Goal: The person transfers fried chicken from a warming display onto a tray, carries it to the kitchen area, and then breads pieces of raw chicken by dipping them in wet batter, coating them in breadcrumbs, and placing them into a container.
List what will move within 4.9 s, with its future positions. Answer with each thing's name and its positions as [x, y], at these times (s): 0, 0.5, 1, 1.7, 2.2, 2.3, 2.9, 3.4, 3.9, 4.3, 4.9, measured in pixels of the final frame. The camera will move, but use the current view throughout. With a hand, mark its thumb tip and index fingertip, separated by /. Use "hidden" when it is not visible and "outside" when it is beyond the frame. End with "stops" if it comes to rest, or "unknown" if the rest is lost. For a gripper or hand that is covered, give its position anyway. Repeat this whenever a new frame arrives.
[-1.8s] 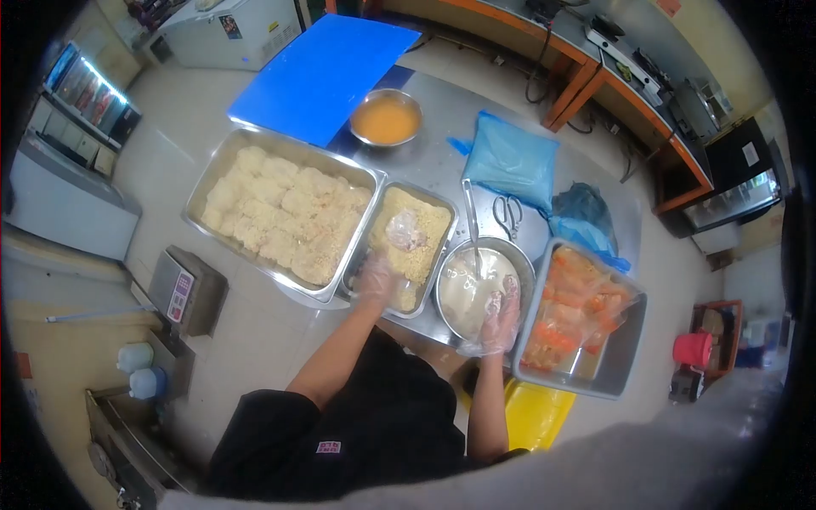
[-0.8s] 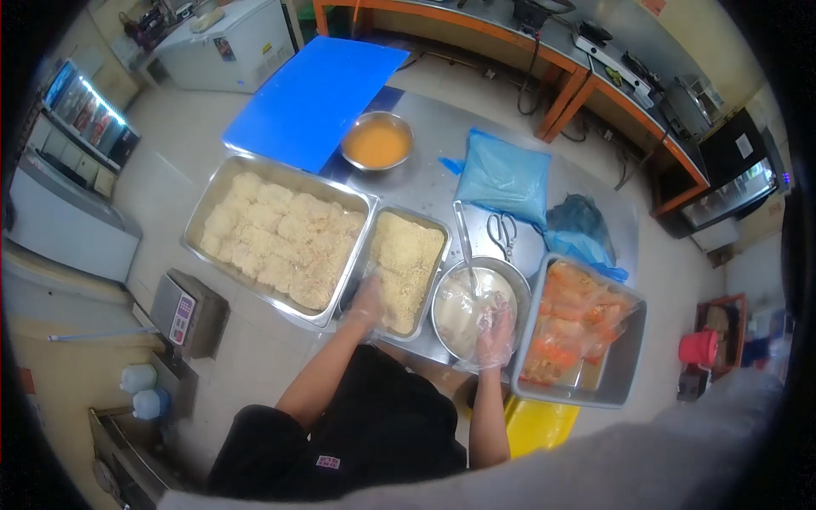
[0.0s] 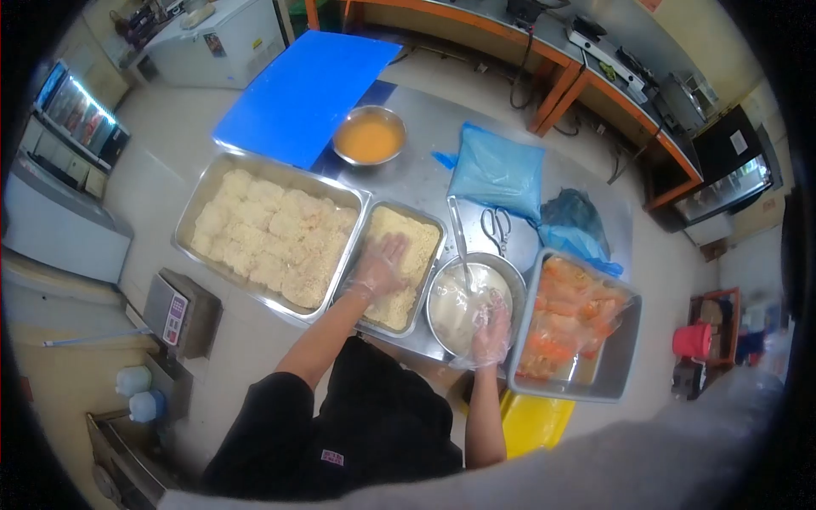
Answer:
breaded chicken piece: [398, 251] [400, 253] [415, 239] [405, 248] [405, 248] [405, 248] [405, 248] [397, 248] [396, 230] [390, 237] [395, 243]
left hand: [410, 276]/[406, 238] [394, 263]/[405, 249] [427, 259]/[430, 233] [418, 272]/[422, 244] [396, 279]/[387, 265] [394, 277]/[387, 262] [399, 296]/[371, 258] [405, 257]/[391, 239] [412, 242]/[397, 217] [406, 241]/[393, 230] [399, 249]/[391, 237]

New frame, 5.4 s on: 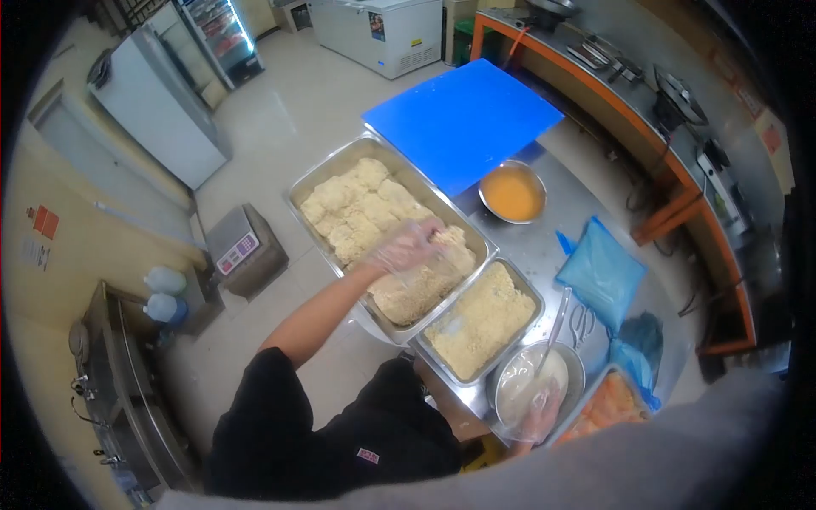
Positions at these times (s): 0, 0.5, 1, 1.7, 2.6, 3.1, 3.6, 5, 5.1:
breaded chicken piece: [440, 238] [339, 191] hidden hidden hidden hidden hidden hidden hidden
batter-coated chicken piece: hidden hidden hidden hidden [538, 405] [547, 395] [536, 393] [560, 387] [555, 388]
left hand: [448, 248]/[438, 230] [353, 164]/[345, 168] [361, 179]/[362, 162] [497, 321]/[504, 308] [471, 354]/[482, 331] [470, 352]/[481, 331] [470, 353]/[481, 330] [479, 369]/[491, 345] [476, 374]/[491, 349]
right hand: [540, 394]/[554, 381] [545, 391]/[558, 385] [558, 404]/[575, 395] [532, 410]/[536, 413] [542, 396]/[552, 393] [558, 390]/[563, 389] [536, 401]/[539, 396] [573, 399]/[579, 395] [573, 401]/[580, 396]

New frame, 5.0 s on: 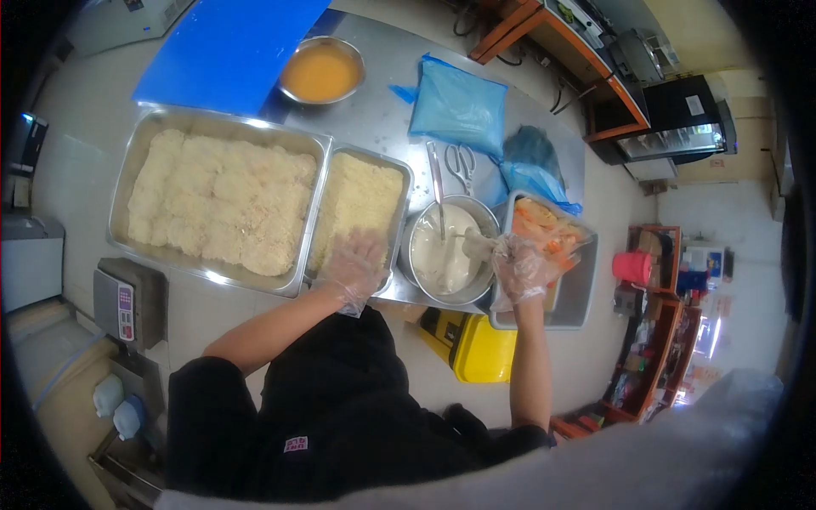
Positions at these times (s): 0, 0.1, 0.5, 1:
left hand: [385, 268]/[381, 236] [386, 273]/[384, 240] [386, 206]/[378, 174] [376, 239]/[354, 206]

